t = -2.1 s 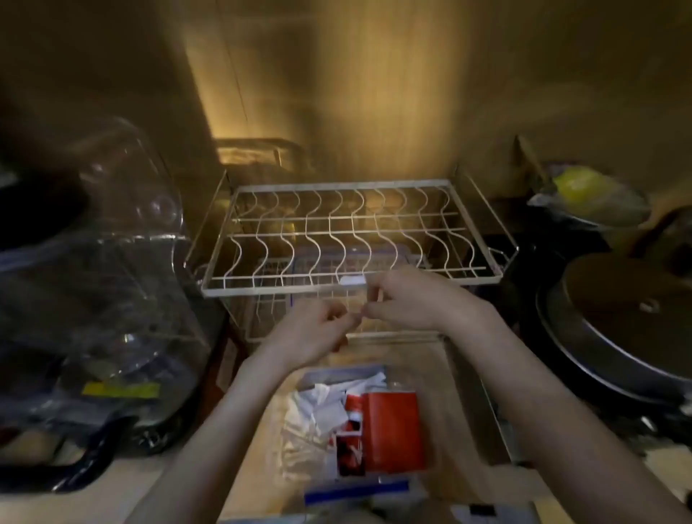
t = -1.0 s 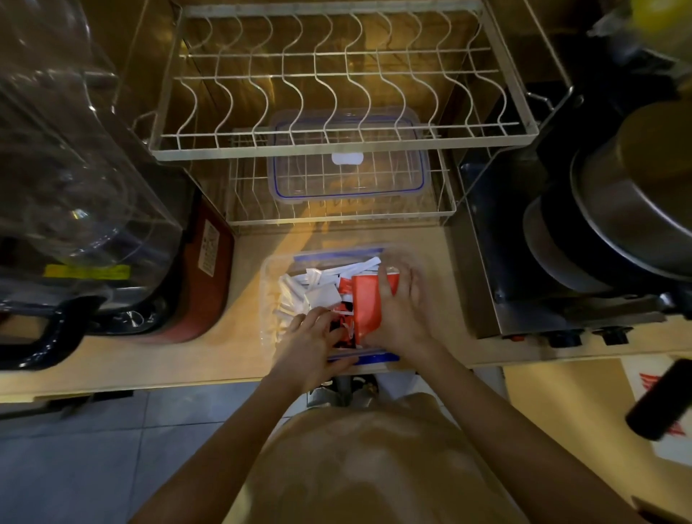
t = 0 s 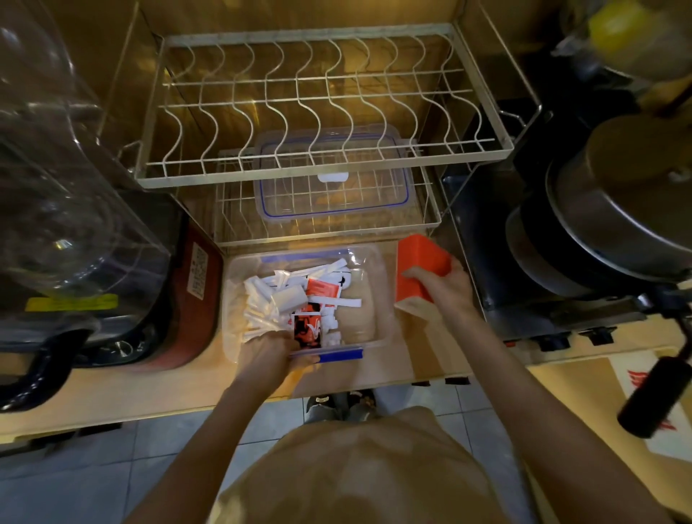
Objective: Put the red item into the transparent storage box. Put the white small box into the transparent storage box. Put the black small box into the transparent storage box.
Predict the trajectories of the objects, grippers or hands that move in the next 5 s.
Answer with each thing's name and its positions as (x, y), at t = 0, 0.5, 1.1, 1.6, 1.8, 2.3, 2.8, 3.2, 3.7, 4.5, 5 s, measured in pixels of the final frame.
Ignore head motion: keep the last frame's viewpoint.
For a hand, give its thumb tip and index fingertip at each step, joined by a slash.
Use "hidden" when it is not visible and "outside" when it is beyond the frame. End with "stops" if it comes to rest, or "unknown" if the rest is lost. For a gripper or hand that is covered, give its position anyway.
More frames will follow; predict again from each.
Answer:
red box: (422, 274) (407, 290) (413, 291) stops
small white box-shaped charger: (290, 298) (290, 298) (296, 298) (302, 299) (303, 300) (304, 298) (387, 265) (420, 273) (413, 272) stops
white round gadget with black dot: (342, 280) (342, 280) (342, 280) (342, 280) (342, 283) (345, 287) (425, 281) (428, 299) (421, 297) stops
red sachet with white edges: (323, 290) (323, 290) (323, 290) (323, 290) (323, 290) (323, 290) (323, 290) (323, 290) (323, 290) (323, 290) (310, 282)
left hand: (314, 352)/(299, 349) (323, 360)/(299, 355) (299, 319)/(296, 299) (292, 314)/(293, 288) (291, 316)/(292, 292) (301, 310)/(295, 293) (385, 277)/(381, 259) (410, 283)/(415, 261) (393, 279)/(398, 265) (317, 329)/(301, 308) (311, 330)/(302, 311)
right hand: (402, 271)/(438, 255) (390, 296)/(425, 260) (360, 279)/(346, 268) (347, 301)/(347, 263) (349, 297)/(349, 264) (345, 297)/(352, 298) (412, 290)/(430, 284) (421, 309)/(430, 294) (419, 304)/(428, 282) (341, 284)/(338, 275) (328, 287)/(327, 287)

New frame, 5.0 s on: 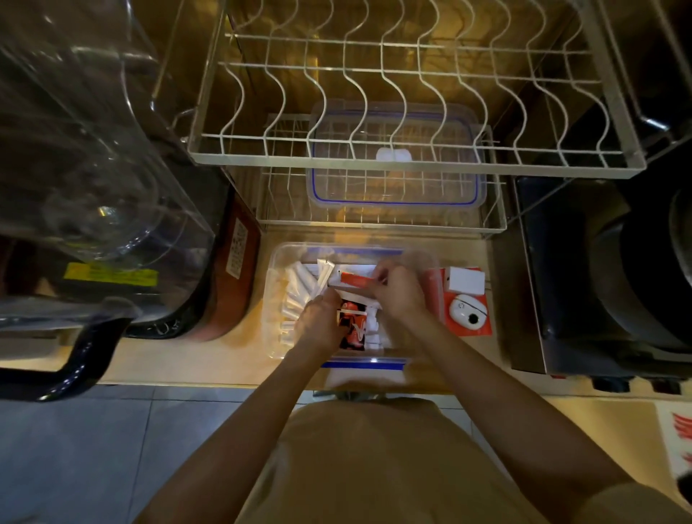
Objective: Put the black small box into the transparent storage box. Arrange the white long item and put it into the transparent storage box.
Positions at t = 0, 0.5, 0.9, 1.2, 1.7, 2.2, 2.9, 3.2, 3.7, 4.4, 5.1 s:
stack of black and red sachets: (353, 326) (350, 324) (355, 321) (364, 309) (374, 293) (373, 300) (375, 297) (387, 296) (419, 336) (434, 334) (409, 307)
bunch of long white stick packets: (303, 294) (303, 294) (303, 294) (303, 294) (303, 294) (303, 294) (303, 294) (303, 294) (303, 294) (303, 294) (341, 306)
left hand: (346, 325)/(338, 303) (339, 313)/(341, 314) (345, 315)/(342, 308) (365, 318)/(364, 305) (362, 296)/(366, 286) (367, 302)/(366, 288) (360, 297)/(366, 290) (371, 290)/(368, 290) (391, 323)/(391, 319) (398, 319)/(400, 311) (327, 324)/(314, 265)
right hand: (368, 282)/(368, 283) (362, 334)/(361, 323) (361, 323)/(358, 313) (365, 329)/(365, 310) (378, 298)/(376, 285) (375, 304)/(367, 301) (381, 297)/(371, 290) (398, 287)/(389, 287) (434, 281)/(435, 276) (432, 286)/(432, 279) (361, 301)/(358, 259)

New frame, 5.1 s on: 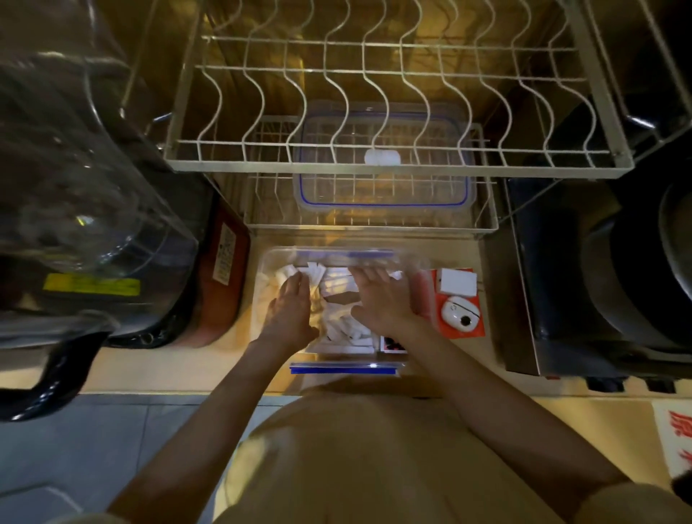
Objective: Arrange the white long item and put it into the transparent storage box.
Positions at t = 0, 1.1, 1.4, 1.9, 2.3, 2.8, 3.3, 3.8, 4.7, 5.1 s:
bunch of long white stick packets: (332, 310) (338, 322) (335, 323) (336, 317) (351, 304) (349, 273) (347, 277) (341, 279) (342, 302) (339, 303)
single long white stick packet: hidden (340, 273) (340, 274) (354, 273) (367, 264) (337, 225) (313, 232) (333, 230) (341, 254) (344, 260)
left hand: (318, 329)/(305, 269) (328, 342)/(335, 262) (328, 328)/(330, 260) (325, 318)/(333, 283) (333, 302)/(334, 288) (347, 289)/(344, 278) (357, 316)/(367, 292) (347, 299)/(347, 280) (356, 307)/(350, 295) (369, 304)/(362, 301)
right hand: (352, 304)/(349, 262) (342, 341)/(337, 287) (339, 333)/(335, 295) (341, 319)/(339, 297) (362, 310)/(364, 273) (379, 280)/(377, 264) (310, 309)/(308, 280) (309, 293)/(315, 273) (319, 317)/(320, 288) (319, 280)/(317, 290)

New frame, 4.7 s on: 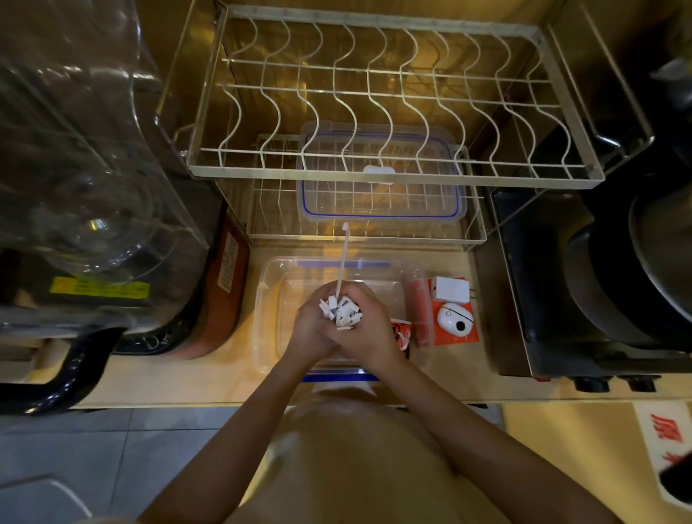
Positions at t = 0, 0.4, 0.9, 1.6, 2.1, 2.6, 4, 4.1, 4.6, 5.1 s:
bunch of long white stick packets: (341, 311) (339, 311) (346, 300) (341, 294) (342, 293) (341, 295) (354, 294) (359, 287) (369, 283) (362, 285)
single long white stick packet: (343, 261) (348, 265) (373, 245) (378, 288) (381, 270) hidden hidden hidden hidden hidden
left hand: (357, 313)/(351, 302) (370, 309)/(363, 307) (364, 300)/(362, 307) (365, 304)/(356, 299) (365, 306)/(358, 297) (355, 320)/(360, 302) (355, 305)/(358, 300) (356, 309)/(358, 302) (365, 307)/(362, 293) (364, 312)/(361, 302)
right hand: (323, 322)/(324, 293) (325, 283)/(322, 295) (348, 264)/(333, 276) (394, 297)/(378, 272) (382, 287)/(378, 281) (345, 298)/(339, 290) (343, 292)/(336, 287) (341, 292)/(341, 268) (347, 291)/(348, 282) (338, 294)/(340, 285)

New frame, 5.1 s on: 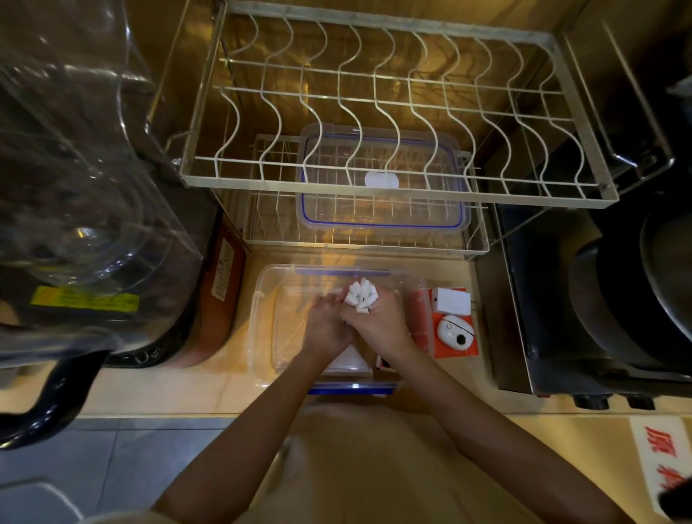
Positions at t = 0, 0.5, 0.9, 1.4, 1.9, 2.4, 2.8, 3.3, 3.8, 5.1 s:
bunch of long white stick packets: (361, 296) (351, 322) (332, 347) (333, 355) (340, 352) (342, 358) (341, 351) (338, 353) (333, 352) (339, 355)
left hand: (362, 323)/(359, 312) (339, 339)/(340, 321) (318, 356)/(323, 337) (325, 347)/(323, 333) (329, 350)/(317, 328) (326, 348)/(312, 338) (325, 348)/(315, 338) (327, 346)/(318, 345) (322, 344)/(317, 342) (323, 348)/(319, 330)
right hand: (337, 305)/(339, 297) (346, 322)/(364, 268) (334, 359)/(336, 337) (328, 370)/(334, 342) (362, 339)/(348, 322) (366, 333)/(349, 325) (358, 319)/(360, 345) (355, 322)/(353, 351) (344, 356)/(331, 328) (374, 329)/(366, 341)

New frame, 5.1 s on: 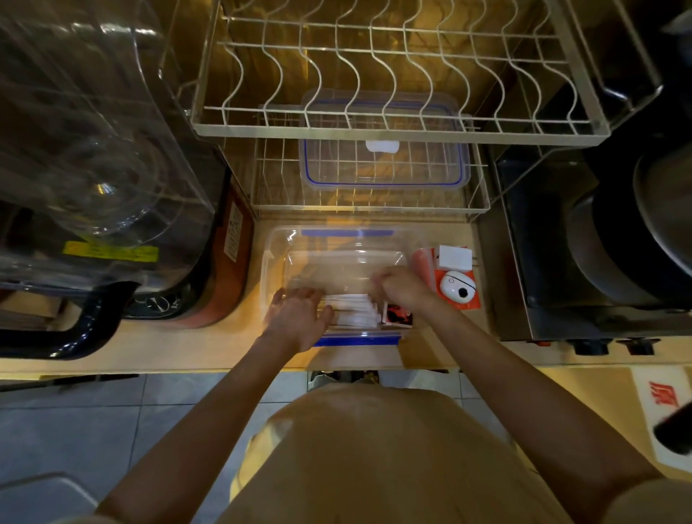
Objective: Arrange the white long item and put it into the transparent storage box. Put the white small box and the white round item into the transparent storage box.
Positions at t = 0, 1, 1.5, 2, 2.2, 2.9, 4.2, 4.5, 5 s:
small white box-shaped charger: (455, 257) (455, 257) (455, 257) (455, 257) (455, 257) (463, 260) (373, 272) (370, 270) (366, 263)
white round gadget with black dot: (457, 286) (457, 286) (460, 284) (463, 281) (454, 282) (455, 286) (398, 259) (389, 253) (385, 262)
bunch of long white stick packets: (346, 311) (350, 309) (350, 290) stops
left hand: (331, 304)/(327, 290) (330, 305)/(326, 287) (388, 306)/(392, 285) (400, 299)/(395, 291) (412, 283)/(406, 281) (452, 261)/(459, 243) (367, 275)/(383, 266) (374, 256)/(385, 250) (366, 263)/(361, 245)
right hand: (379, 286)/(372, 298) (376, 273)/(371, 304) (434, 276)/(427, 284) (434, 291)/(434, 291) (450, 290)/(447, 284) (444, 288)/(474, 278) (395, 269)/(410, 247) (405, 265)/(403, 251) (388, 272)/(401, 251)

